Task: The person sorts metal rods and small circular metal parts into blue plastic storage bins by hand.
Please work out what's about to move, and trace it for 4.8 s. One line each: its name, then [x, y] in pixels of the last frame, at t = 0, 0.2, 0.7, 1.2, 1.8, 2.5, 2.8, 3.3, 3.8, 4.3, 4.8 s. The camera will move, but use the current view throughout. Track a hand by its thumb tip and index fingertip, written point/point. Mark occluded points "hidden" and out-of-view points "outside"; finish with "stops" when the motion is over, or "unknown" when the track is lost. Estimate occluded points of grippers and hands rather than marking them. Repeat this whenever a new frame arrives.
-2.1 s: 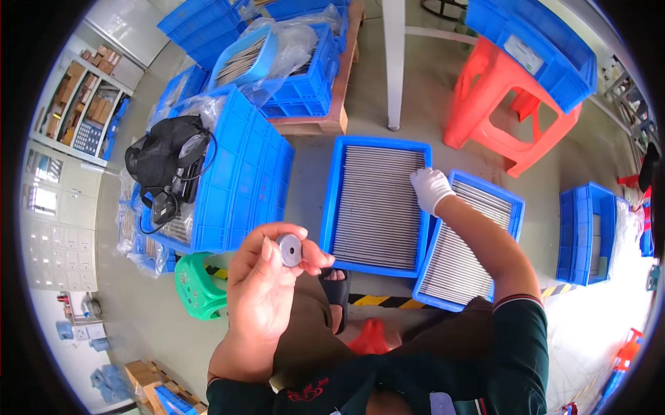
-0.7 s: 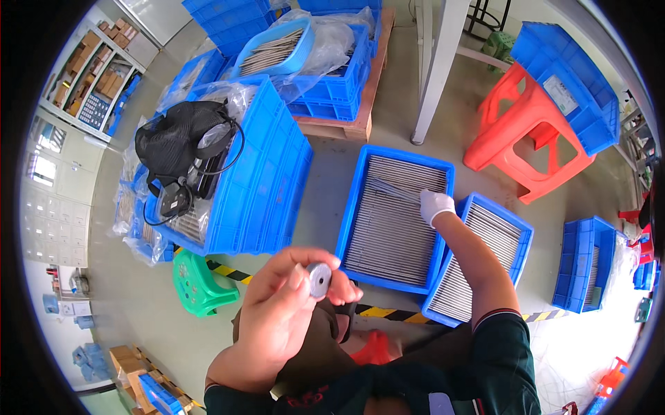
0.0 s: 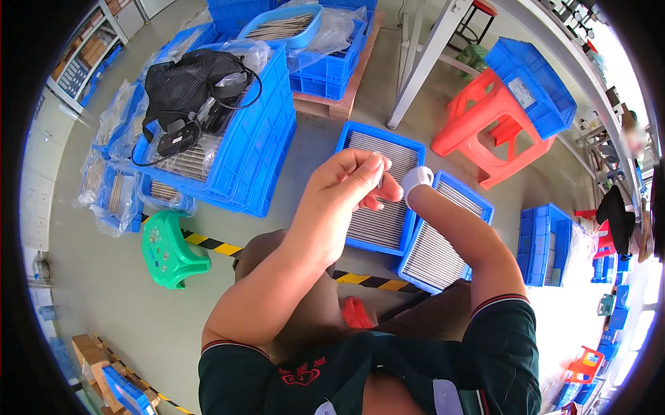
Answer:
small round metal ring gauge: [371, 168] [374, 166] [378, 154] [431, 190] [414, 200] [409, 183] [408, 185] [396, 162] [408, 186] [408, 178] [403, 184]
bunch of metal rods: [393, 190] [400, 197] [456, 185] [474, 213] [469, 212] [459, 210] [461, 211] [451, 212] [449, 214] [436, 221] [429, 227]
left hand: [372, 158]/[387, 165] [366, 153]/[381, 161] [377, 140]/[387, 144] [430, 177]/[435, 187] [422, 189]/[423, 190] [409, 176]/[408, 181] [409, 181]/[409, 182] [400, 169]/[401, 164] [412, 193]/[415, 185] [407, 174]/[406, 179] [403, 191]/[409, 181]
right hand: [417, 196]/[416, 193] [416, 205]/[424, 202] [467, 223]/[463, 227] [486, 251]/[491, 253] [485, 249]/[494, 256] [474, 250]/[484, 255] [475, 250]/[485, 254] [467, 252]/[475, 254] [466, 251]/[473, 253] [459, 254]/[467, 256] [456, 257]/[462, 257]

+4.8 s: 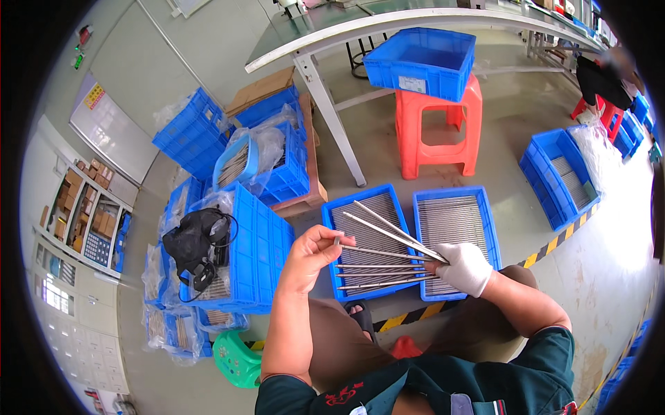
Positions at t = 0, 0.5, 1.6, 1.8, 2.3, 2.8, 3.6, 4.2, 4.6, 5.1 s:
bunch of metal rods: [390, 255] [385, 277] [383, 281] [383, 281] [381, 292] [381, 291] [384, 240] [376, 247] [407, 200] [399, 212]
left hand: [339, 246]/[340, 236] [326, 233]/[336, 236] [331, 246]/[336, 241] [335, 250]/[338, 241] [331, 239]/[338, 236] [329, 244]/[333, 236] [419, 259]/[418, 255] [397, 251]/[391, 237] [345, 248]/[343, 234] [327, 229]/[340, 225]
right hand: [428, 265]/[439, 260] [422, 282]/[430, 296] [416, 285]/[426, 298] [416, 286]/[427, 298] [415, 293]/[424, 302] [415, 294]/[425, 305] [398, 278]/[401, 261] [407, 285]/[402, 294] [433, 231]/[438, 241] [432, 243]/[436, 238]

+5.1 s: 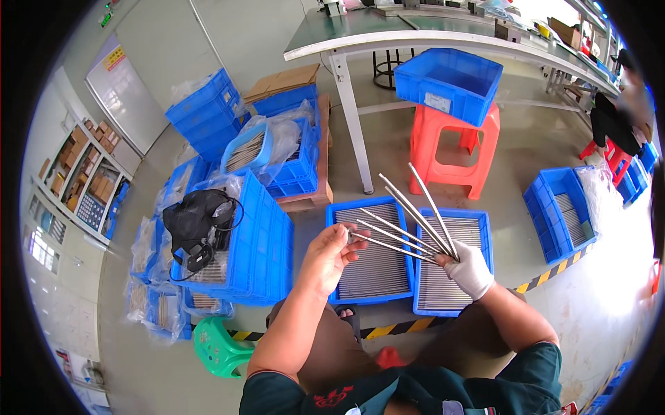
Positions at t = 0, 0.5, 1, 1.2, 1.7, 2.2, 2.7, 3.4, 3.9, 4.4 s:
small round metal ring gauge: [346, 232] [350, 242] [343, 243] [349, 247] [338, 242] [345, 243] [340, 240] [334, 243] [342, 237] [341, 242]
bunch of metal rods: [409, 223] [408, 227] [404, 233] [404, 232] [401, 236] [402, 237] [396, 243] [392, 250] [387, 267] [386, 272]
left hand: [341, 228]/[353, 227] [349, 242]/[352, 232] [342, 243]/[350, 237] [351, 252]/[354, 240] [335, 238]/[338, 233] [351, 251]/[349, 239] [335, 234]/[340, 238] [336, 244]/[338, 238] [341, 239]/[350, 239] [342, 247]/[348, 240]
right hand: [437, 257]/[441, 253] [436, 260]/[447, 259] [436, 260]/[450, 260] [433, 263]/[446, 261] [432, 264]/[445, 263] [434, 259]/[448, 261] [431, 266]/[443, 265] [428, 272]/[437, 270] [422, 291]/[425, 294] [422, 290]/[431, 299]

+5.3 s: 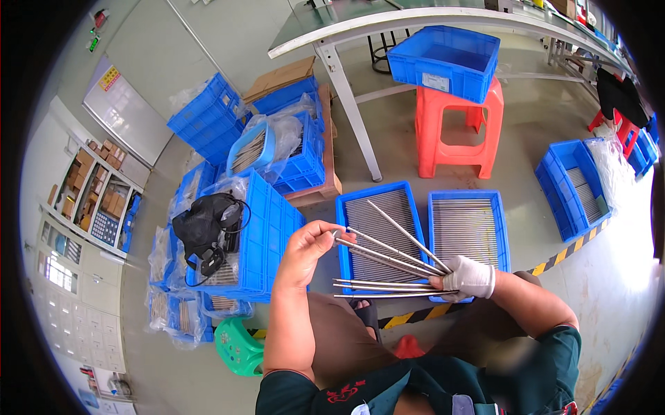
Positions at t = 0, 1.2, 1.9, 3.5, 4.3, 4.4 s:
small round metal ring gauge: [335, 234] [360, 251] [350, 243] [370, 215] [381, 226] [381, 226]
bunch of metal rods: [391, 265] [392, 275] [392, 295] [476, 226] [452, 210] [454, 210]
left hand: [332, 235]/[342, 229] [361, 257]/[364, 245] [355, 248]/[362, 238] [364, 209]/[374, 207] [375, 216]/[381, 223] [374, 217]/[381, 223]
right hand: [428, 281]/[438, 290] [427, 287]/[433, 288] [426, 302]/[430, 304] [492, 238]/[500, 233] [464, 214]/[470, 208] [467, 214]/[471, 209]

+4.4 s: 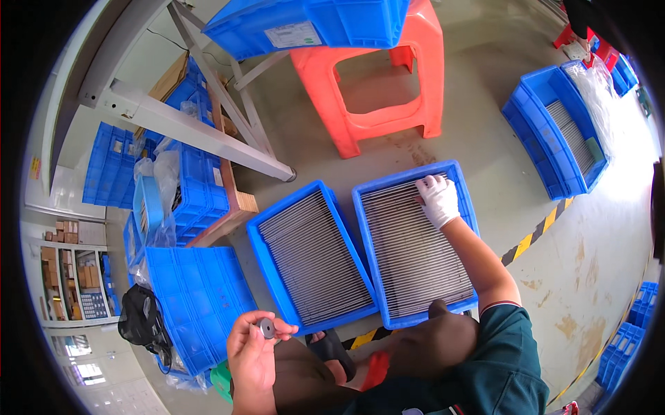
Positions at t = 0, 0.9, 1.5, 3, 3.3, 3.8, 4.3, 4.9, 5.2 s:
small round metal ring gauge: [266, 328] [266, 342] [266, 344] [206, 377] [196, 379] [189, 377] [189, 382] [195, 384] [199, 374]
bunch of metal rods: hidden hidden hidden hidden hidden [302, 218] [297, 219] [311, 244] [323, 247]
left hand: [250, 325]/[268, 316] [253, 342]/[266, 328] [256, 344]/[269, 330] [194, 380]/[207, 362] [179, 378]/[197, 365] [173, 376]/[194, 366] [172, 382]/[194, 369] [179, 380]/[194, 369] [184, 372]/[196, 362]
right hand: [416, 196]/[421, 188] [411, 206]/[415, 191] [429, 184]/[443, 172] [398, 195]/[402, 180] [339, 210]/[328, 200] [321, 202]/[323, 201] [320, 208]/[324, 207] [325, 224]/[328, 219] [344, 240]/[343, 235]

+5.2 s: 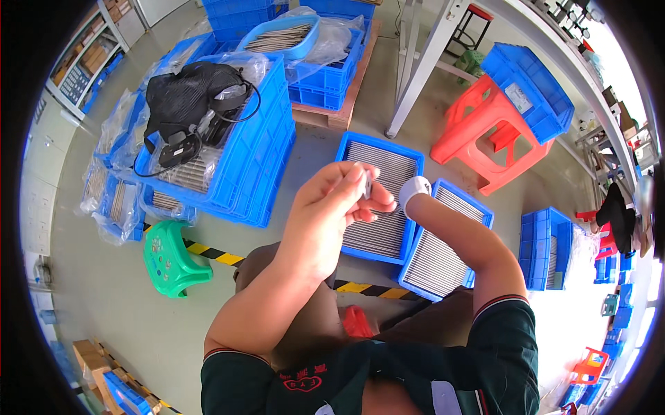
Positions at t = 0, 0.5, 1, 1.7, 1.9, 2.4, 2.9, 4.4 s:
small round metal ring gauge: [367, 185] [377, 169] [386, 162] [421, 197] [420, 199] [413, 192] [398, 172] [397, 182]
bunch of metal rods: [393, 194] [410, 209] [477, 199] [469, 217] [467, 217] [453, 217] [447, 220] [427, 233]
left hand: [350, 167]/[373, 172] [369, 153]/[385, 164] [382, 149]/[392, 156] [421, 187]/[422, 198] [422, 197]/[421, 197] [415, 193]/[418, 186] [404, 188]/[408, 175] [399, 187]/[404, 178]
right hand: [415, 201]/[412, 198] [423, 222]/[435, 224] [478, 246]/[477, 240] [483, 255]/[492, 260] [482, 256]/[493, 261] [471, 257]/[478, 255] [465, 259]/[470, 255] [453, 265]/[458, 264]

